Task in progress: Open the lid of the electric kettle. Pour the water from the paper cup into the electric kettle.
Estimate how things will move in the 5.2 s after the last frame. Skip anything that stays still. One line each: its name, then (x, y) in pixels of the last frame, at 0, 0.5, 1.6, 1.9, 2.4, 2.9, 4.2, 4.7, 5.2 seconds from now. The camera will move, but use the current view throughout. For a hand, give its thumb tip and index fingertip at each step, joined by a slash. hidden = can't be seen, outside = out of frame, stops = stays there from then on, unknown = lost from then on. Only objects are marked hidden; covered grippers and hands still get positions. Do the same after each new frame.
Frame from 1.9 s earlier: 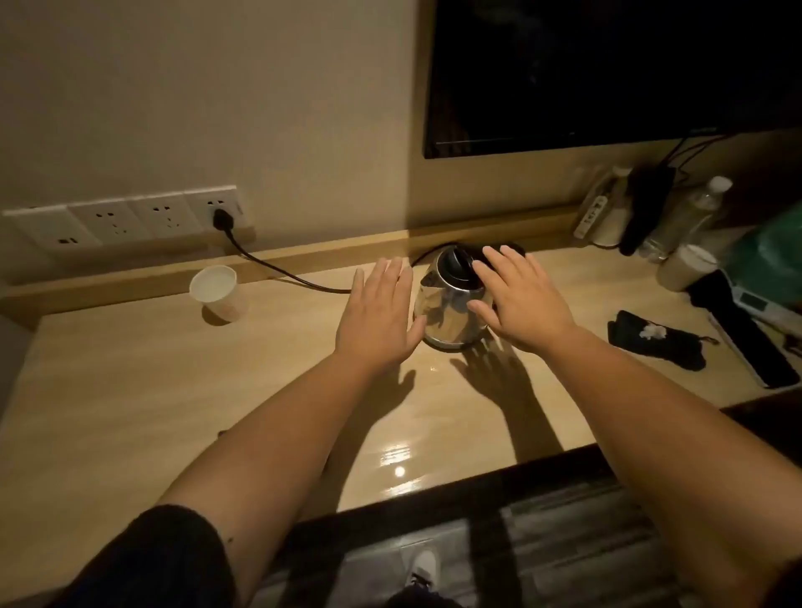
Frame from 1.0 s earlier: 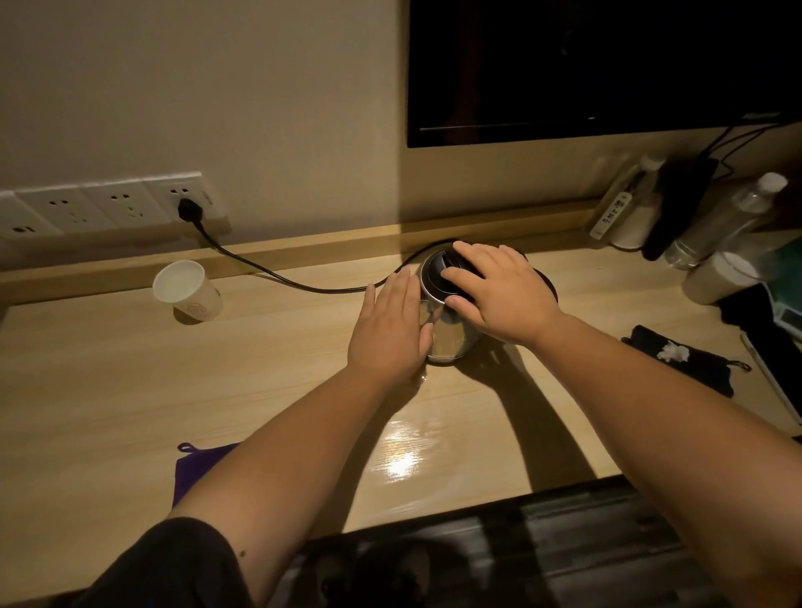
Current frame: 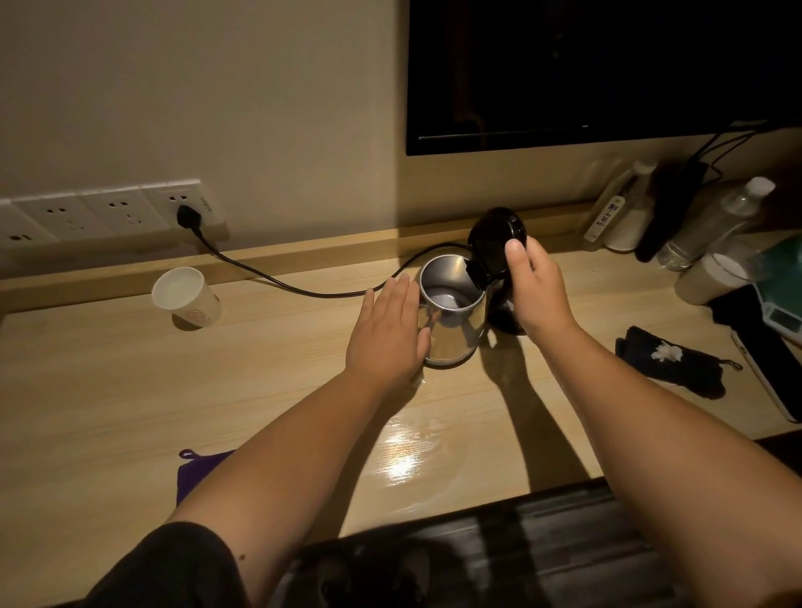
stainless steel electric kettle with black lid: (452, 310) (427, 315) stops
white paper cup: (186, 296) (186, 296) (186, 296) (186, 296) (186, 296) (185, 293) (278, 341) (344, 339) (356, 293)
left hand: (425, 323)/(413, 280) (395, 329)/(383, 285) (205, 370)/(184, 348) (158, 362)/(131, 340) (175, 330)/(153, 306) (210, 309)/(169, 283) (296, 367)/(266, 316) (358, 369)/(328, 312) (369, 324)/(341, 266)
right hand: (512, 242)/(493, 255) (494, 247)/(474, 263) (254, 368)/(267, 335) (189, 349)/(208, 321) (203, 313)/(221, 289) (227, 312)/(235, 294) (374, 405)/(389, 383) (448, 421)/(469, 389) (444, 420)/(464, 385)

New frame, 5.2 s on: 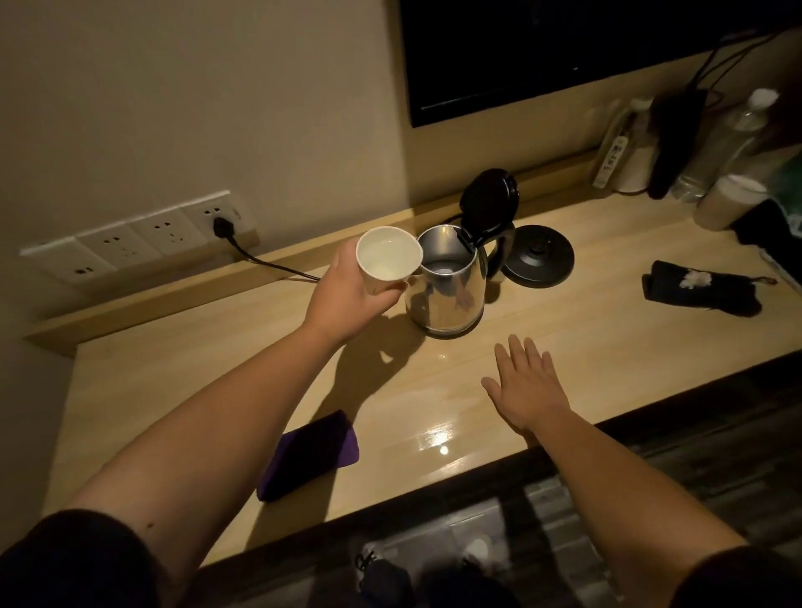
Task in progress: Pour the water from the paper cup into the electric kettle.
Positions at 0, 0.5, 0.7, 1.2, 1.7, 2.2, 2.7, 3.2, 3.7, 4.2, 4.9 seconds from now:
white paper cup: (387, 258) (388, 246) (387, 242) (399, 241) (402, 238) stops
left hand: (403, 286)/(369, 238) (399, 270)/(370, 227) (400, 265)/(370, 225) (407, 267)/(383, 222) (409, 265)/(389, 219) (410, 266)/(392, 220) (412, 266)/(394, 218) (411, 265)/(393, 218) (411, 264)/(392, 221) (406, 263)/(390, 220) (405, 263)/(393, 213)

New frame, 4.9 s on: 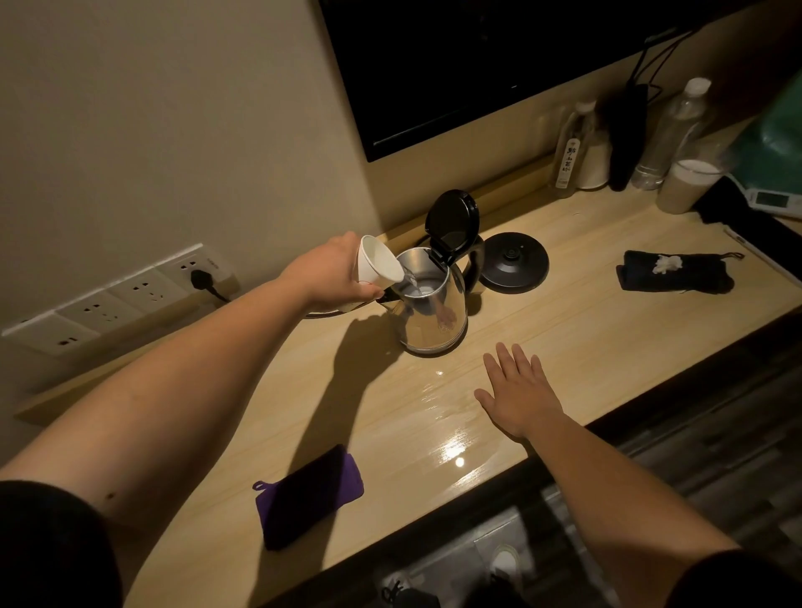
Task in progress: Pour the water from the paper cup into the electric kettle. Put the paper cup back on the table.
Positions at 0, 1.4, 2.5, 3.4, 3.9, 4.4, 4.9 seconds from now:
white paper cup: (377, 263) (380, 259) (388, 254) (360, 256) (254, 353) (214, 356) (235, 327)
left hand: (380, 292)/(362, 245) (377, 288)/(371, 235) (371, 281)/(386, 226) (378, 277)/(348, 233) (278, 365)/(236, 333) (223, 375)/(201, 343) (244, 345)/(226, 320)
right hand: (478, 385)/(487, 350) (478, 385)/(488, 350) (477, 385)/(487, 350) (479, 382)/(490, 349) (277, 330)/(267, 326) (236, 346)/(211, 336) (248, 320)/(236, 311)

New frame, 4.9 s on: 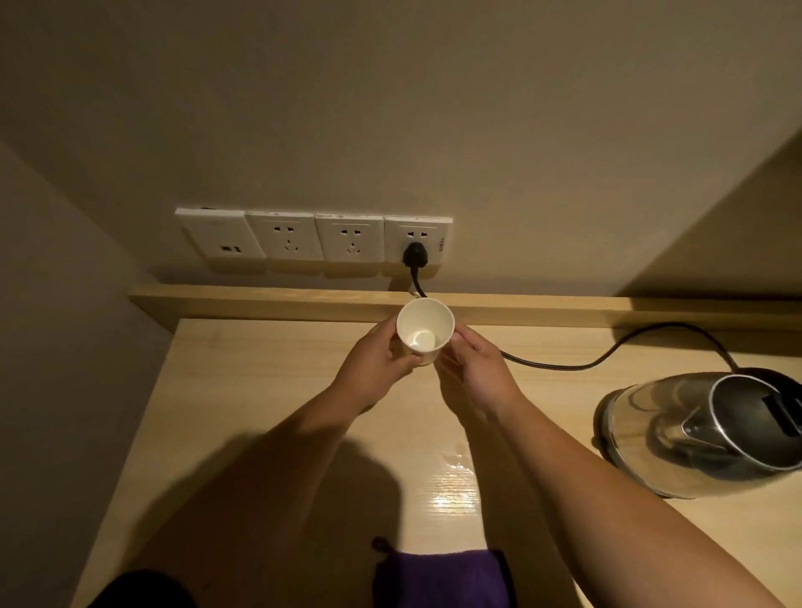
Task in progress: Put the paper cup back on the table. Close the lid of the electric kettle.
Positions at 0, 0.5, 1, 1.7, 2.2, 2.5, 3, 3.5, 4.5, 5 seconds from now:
stainless steel electric kettle with black lid: (702, 432) (702, 432) (702, 432) (702, 432) (702, 432) (702, 432) (703, 434) (715, 440) (690, 433) (675, 443)
left hand: (424, 357)/(411, 312) (421, 351)/(414, 308) (407, 364)/(389, 323) (521, 506)/(499, 421) (697, 568)/(652, 473) (766, 549)/(713, 457) (738, 482)/(712, 412) (714, 466)/(694, 409) (701, 473)/(696, 408) (662, 487)/(656, 420)
right hand: (449, 333)/(437, 314) (446, 337)/(435, 315) (469, 350)/(465, 332) (581, 514)/(585, 459) (763, 597)/(753, 530) outside outside outside (761, 450)/(738, 412) (744, 466)/(724, 418)

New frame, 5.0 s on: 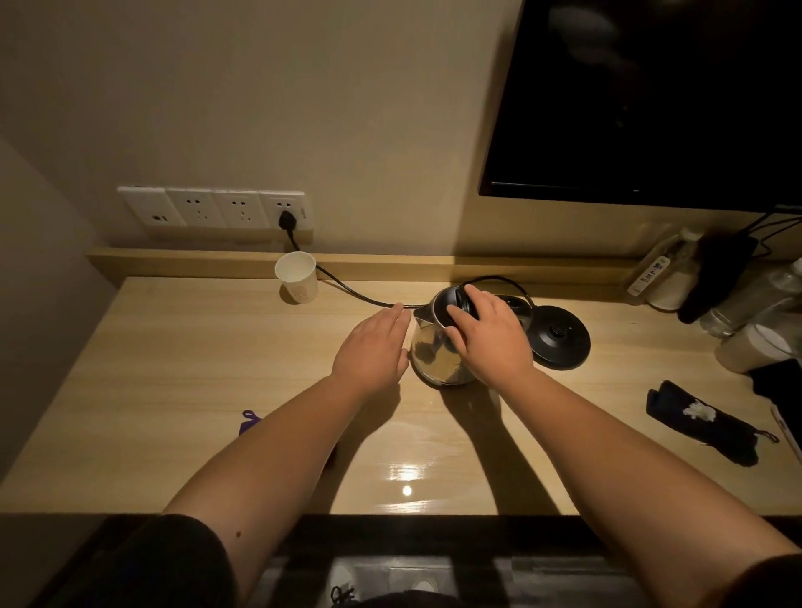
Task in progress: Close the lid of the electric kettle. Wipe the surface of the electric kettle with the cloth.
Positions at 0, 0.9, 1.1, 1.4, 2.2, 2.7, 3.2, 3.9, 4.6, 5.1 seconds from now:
purple cloth: (251, 425) (251, 425) (251, 425) (254, 443) (257, 447) (336, 350) (397, 300) (412, 289) (414, 287) (441, 283)
left hand: (406, 345)/(406, 305) (277, 454)/(273, 415) (295, 450)/(294, 409) (301, 455)/(301, 415) (297, 436)/(298, 414) (352, 352)/(348, 335) (390, 314)/(382, 305) (414, 308)/(413, 295) (417, 299)/(423, 304) (452, 316)/(453, 297)
right hand: (450, 327)/(452, 306) (306, 462)/(313, 439) (308, 458)/(314, 437) (312, 459)/(321, 441) (362, 429)/(369, 413) (491, 311)/(523, 315) (477, 276)/(494, 271) (461, 284)/(463, 260) (463, 284)/(465, 262) (455, 277)/(459, 259)

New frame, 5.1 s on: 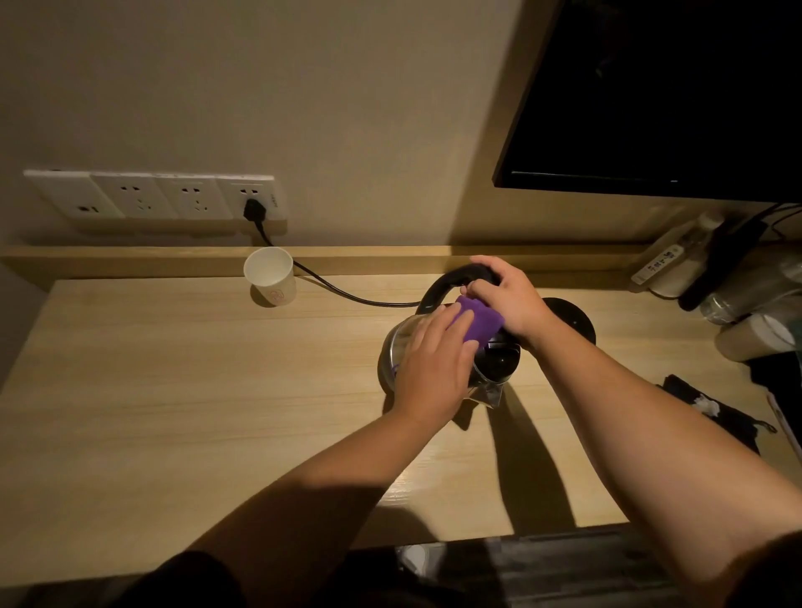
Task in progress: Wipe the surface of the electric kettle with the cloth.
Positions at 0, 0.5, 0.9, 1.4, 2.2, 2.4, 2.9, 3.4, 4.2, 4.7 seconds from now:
stainless steel electric kettle with black lid: (451, 351) (463, 345) (450, 349) (445, 344) (449, 340) (453, 340) (445, 359) (438, 362) (437, 353) (433, 348)
purple cloth: (474, 322) (433, 320) (463, 331) (473, 338) (425, 354) (399, 344) (396, 319) (396, 323) (379, 395) (362, 430)
left hand: (468, 336)/(464, 309) (427, 325)/(423, 304) (457, 349)/(452, 318) (473, 359)/(475, 323) (415, 391)/(421, 347) (394, 370)/(391, 332) (403, 299)/(417, 292) (392, 315)/(411, 309) (403, 423)/(396, 397) (353, 399)/(361, 377)
right hand: (464, 283)/(466, 259) (486, 284)/(488, 261) (498, 299)/(498, 283) (498, 299)/(492, 297) (500, 305)/(500, 309) (502, 307)/(502, 311) (482, 299)/(481, 277) (469, 298)/(468, 273) (488, 309)/(484, 300) (491, 316)/(496, 319)

